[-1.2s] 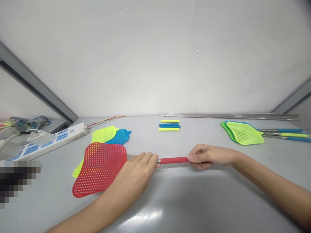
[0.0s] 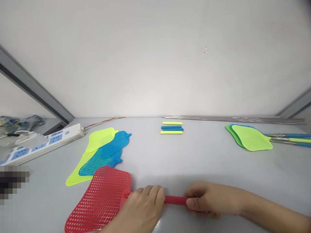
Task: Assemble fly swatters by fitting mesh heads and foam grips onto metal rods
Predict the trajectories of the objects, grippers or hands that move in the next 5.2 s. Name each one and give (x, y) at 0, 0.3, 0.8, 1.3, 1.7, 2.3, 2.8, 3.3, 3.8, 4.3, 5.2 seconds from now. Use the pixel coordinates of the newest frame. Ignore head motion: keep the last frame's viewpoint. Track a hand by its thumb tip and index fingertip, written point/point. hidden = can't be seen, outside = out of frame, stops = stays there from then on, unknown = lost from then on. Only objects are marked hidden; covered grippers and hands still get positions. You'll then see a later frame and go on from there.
red fly swatter: (125, 195) (126, 194) (131, 188) (152, 158) (155, 161) (155, 161) (153, 162) (153, 162) (154, 154) (162, 145) (183, 135)
left hand: (154, 201)/(160, 201) (156, 201)/(159, 204) (161, 200)/(162, 204) (135, 146)/(136, 147) (140, 152)/(139, 149) (140, 150)/(138, 148) (138, 150)/(143, 150) (138, 150)/(142, 151) (132, 144)/(138, 149) (137, 146)/(145, 146) (142, 151)/(145, 157)
right hand: (188, 204)/(198, 215) (189, 203)/(197, 213) (183, 201)/(185, 219) (192, 167)/(192, 180) (194, 169)/(196, 182) (193, 169)/(197, 181) (192, 170)/(196, 184) (192, 173)/(195, 184) (199, 149)/(186, 157) (215, 132)/(196, 134) (209, 130)/(200, 127)

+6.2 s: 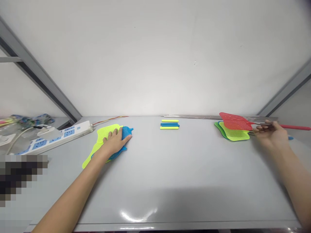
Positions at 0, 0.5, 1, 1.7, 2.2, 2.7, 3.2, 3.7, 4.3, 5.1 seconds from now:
red fly swatter: (252, 126) hidden hidden (248, 131) (249, 133) (249, 133) (246, 129) stops
neon yellow mesh swatter head: (108, 132) (108, 132) (108, 132) (108, 132) (108, 132) (108, 132) (113, 131) (113, 131) stops

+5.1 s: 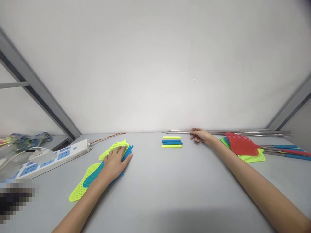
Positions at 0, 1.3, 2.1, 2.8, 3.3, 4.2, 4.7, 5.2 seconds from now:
telescopic metal rod: hidden (229, 132) (229, 127) (232, 132) (234, 134) (215, 137) (215, 133) (215, 137)
left hand: (131, 154)/(127, 147) (130, 151)/(126, 146) (129, 152)/(126, 146) (129, 152)/(126, 146) (130, 152)/(126, 146) (149, 164)/(152, 147) (148, 163)/(151, 152) (143, 159)/(142, 161)
right hand: (191, 132)/(192, 133) (192, 128)/(191, 128) (202, 124)/(199, 120) (197, 126)/(194, 125) (191, 128)/(189, 128) (169, 150)/(163, 153) (165, 149)/(160, 141) (163, 160)/(155, 161)

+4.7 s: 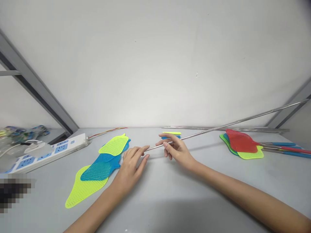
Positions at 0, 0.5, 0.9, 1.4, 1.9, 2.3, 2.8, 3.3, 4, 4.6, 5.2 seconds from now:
telescopic metal rod: (216, 129) (216, 133) (216, 130) (218, 156) (219, 160) (220, 163) (219, 163) (218, 162) (220, 163) stops
left hand: (147, 158)/(150, 147) (142, 153)/(141, 156) (139, 152)/(138, 154) (145, 158)/(144, 159) (145, 159)/(144, 160) (145, 161)/(144, 166) (146, 163)/(143, 170) (147, 165)/(143, 171) (150, 169)/(145, 177) (151, 171)/(147, 180) (152, 171)/(147, 182)
right hand: (165, 144)/(160, 136) (163, 155)/(154, 156) (168, 143)/(163, 148) (168, 150)/(163, 164) (166, 156)/(167, 162) (165, 159)/(166, 163) (165, 161)/(167, 165) (166, 162)/(167, 166) (165, 166)/(166, 173) (165, 169)/(165, 177) (164, 171)/(166, 178)

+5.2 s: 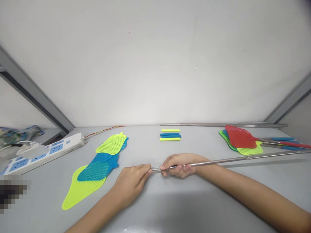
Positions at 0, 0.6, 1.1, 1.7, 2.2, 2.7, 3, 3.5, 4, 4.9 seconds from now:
left hand: (151, 170)/(147, 180) (152, 170)/(147, 182) (151, 166)/(151, 173) (142, 156)/(140, 165) (135, 151)/(130, 161) (132, 156)/(130, 160) (132, 155)/(131, 162) (132, 158)/(132, 165) (134, 159)/(133, 166) (137, 160)/(136, 166)
right hand: (164, 169)/(166, 176) (162, 170)/(165, 179) (163, 165)/(163, 173) (164, 162)/(162, 171) (165, 158)/(164, 166) (164, 156)/(165, 163) (166, 156)/(166, 162) (166, 157)/(166, 163) stops

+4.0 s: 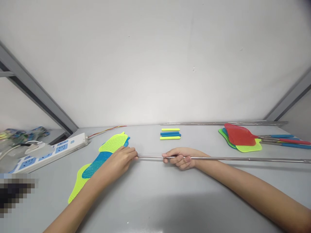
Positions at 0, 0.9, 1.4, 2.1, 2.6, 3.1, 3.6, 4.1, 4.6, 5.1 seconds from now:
left hand: (135, 157)/(134, 163) (138, 157)/(137, 163) (138, 157)/(136, 161) (140, 159)/(137, 161) (141, 160)/(138, 161) (142, 161)/(138, 163) (144, 163)/(140, 167) (142, 162)/(141, 162) (136, 158)/(139, 161) (136, 157)/(139, 160)

